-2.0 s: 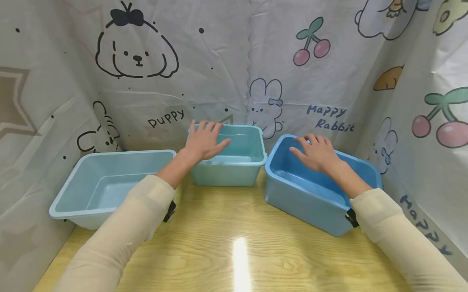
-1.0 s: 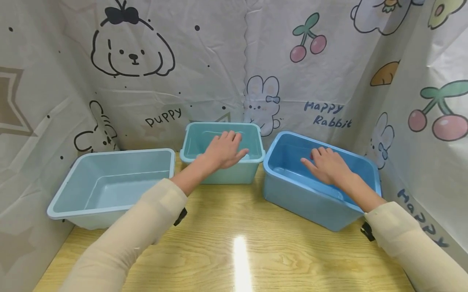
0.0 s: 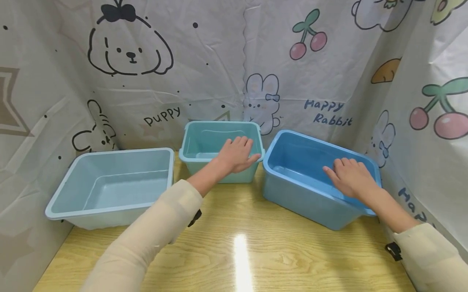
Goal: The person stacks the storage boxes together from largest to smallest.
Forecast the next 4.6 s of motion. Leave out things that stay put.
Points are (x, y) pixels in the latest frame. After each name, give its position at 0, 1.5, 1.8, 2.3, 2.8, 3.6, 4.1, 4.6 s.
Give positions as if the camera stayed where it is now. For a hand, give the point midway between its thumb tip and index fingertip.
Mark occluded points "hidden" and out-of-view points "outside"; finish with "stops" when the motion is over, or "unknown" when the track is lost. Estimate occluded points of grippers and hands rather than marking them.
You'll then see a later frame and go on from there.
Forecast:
left hand: (249, 150) (262, 151) (263, 152) (265, 152) (265, 152) (263, 155) (263, 154) (261, 151)
right hand: (322, 172) (351, 185) (356, 187) (364, 190) (368, 194) (368, 193) (370, 191) (371, 188)

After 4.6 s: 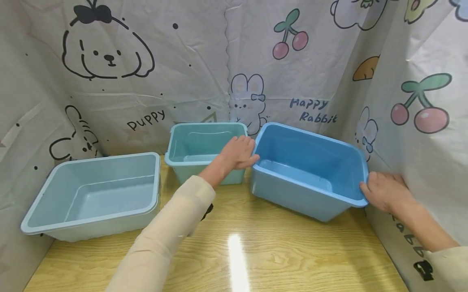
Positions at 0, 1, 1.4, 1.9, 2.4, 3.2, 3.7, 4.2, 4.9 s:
blue plastic storage box: (307, 171) (311, 162) (315, 157) (315, 154) (318, 151) (317, 144) (307, 144) (296, 147) (283, 153)
left hand: (248, 152) (244, 145) (245, 140) (242, 138) (242, 137) (235, 134) (225, 136) (213, 143) (196, 156)
right hand: (356, 184) (366, 174) (373, 172) (375, 169) (381, 166) (382, 161) (374, 159) (364, 161) (351, 165)

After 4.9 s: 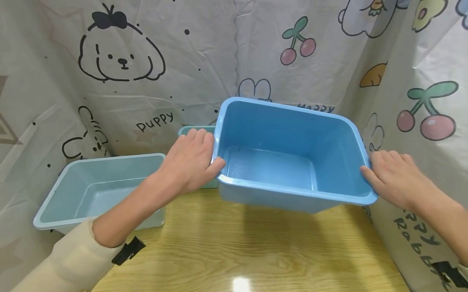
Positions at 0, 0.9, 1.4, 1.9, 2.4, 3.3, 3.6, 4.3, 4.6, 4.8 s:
blue plastic storage box: (290, 156) (274, 165) (265, 176) (260, 185) (257, 192) (254, 197) (253, 197) (254, 199) stops
left hand: (205, 157) (187, 175) (180, 188) (177, 198) (179, 202) (181, 206) stops
right hand: (359, 170) (346, 176) (337, 182) (329, 190) (321, 193) (313, 195) (310, 195) (308, 196) stops

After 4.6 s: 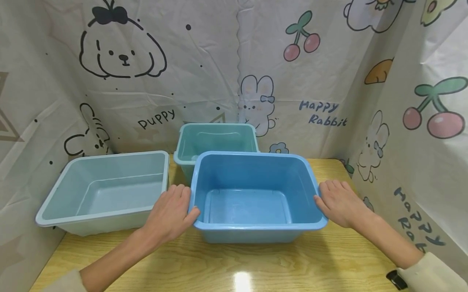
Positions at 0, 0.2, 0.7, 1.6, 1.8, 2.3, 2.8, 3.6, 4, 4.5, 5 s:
left hand: (186, 204) (186, 205) (187, 206) (186, 207) (186, 207) (187, 206) (188, 203) (152, 190) (135, 188) (121, 187) (105, 187)
right hand: (311, 196) (311, 197) (311, 198) (309, 198) (310, 198) (310, 198) (311, 197) (292, 181) (281, 177) (267, 175) (258, 174)

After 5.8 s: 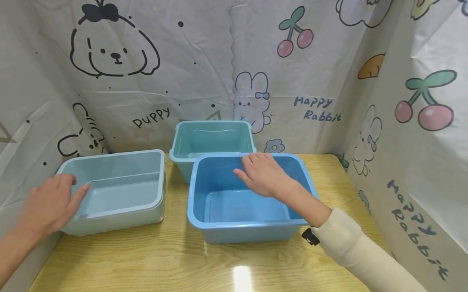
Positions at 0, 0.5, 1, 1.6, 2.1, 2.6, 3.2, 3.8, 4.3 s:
left hand: (83, 184) (77, 185) (64, 187) (58, 191) (55, 192) (54, 195) (53, 197) (49, 199) (45, 200)
right hand: (237, 171) (224, 173) (208, 173) (195, 175) (185, 173) (172, 179) (164, 189) (157, 187) (157, 188)

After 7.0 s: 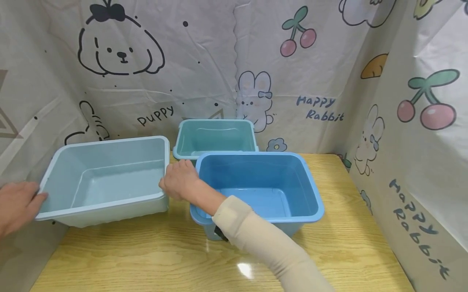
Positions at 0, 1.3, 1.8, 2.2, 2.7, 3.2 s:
pale gray-blue storage box: (107, 181) (104, 172) (102, 165) (105, 157) (121, 150) (127, 142)
right hand: (168, 178) (176, 172) (179, 168) (185, 162) (199, 157) (208, 153)

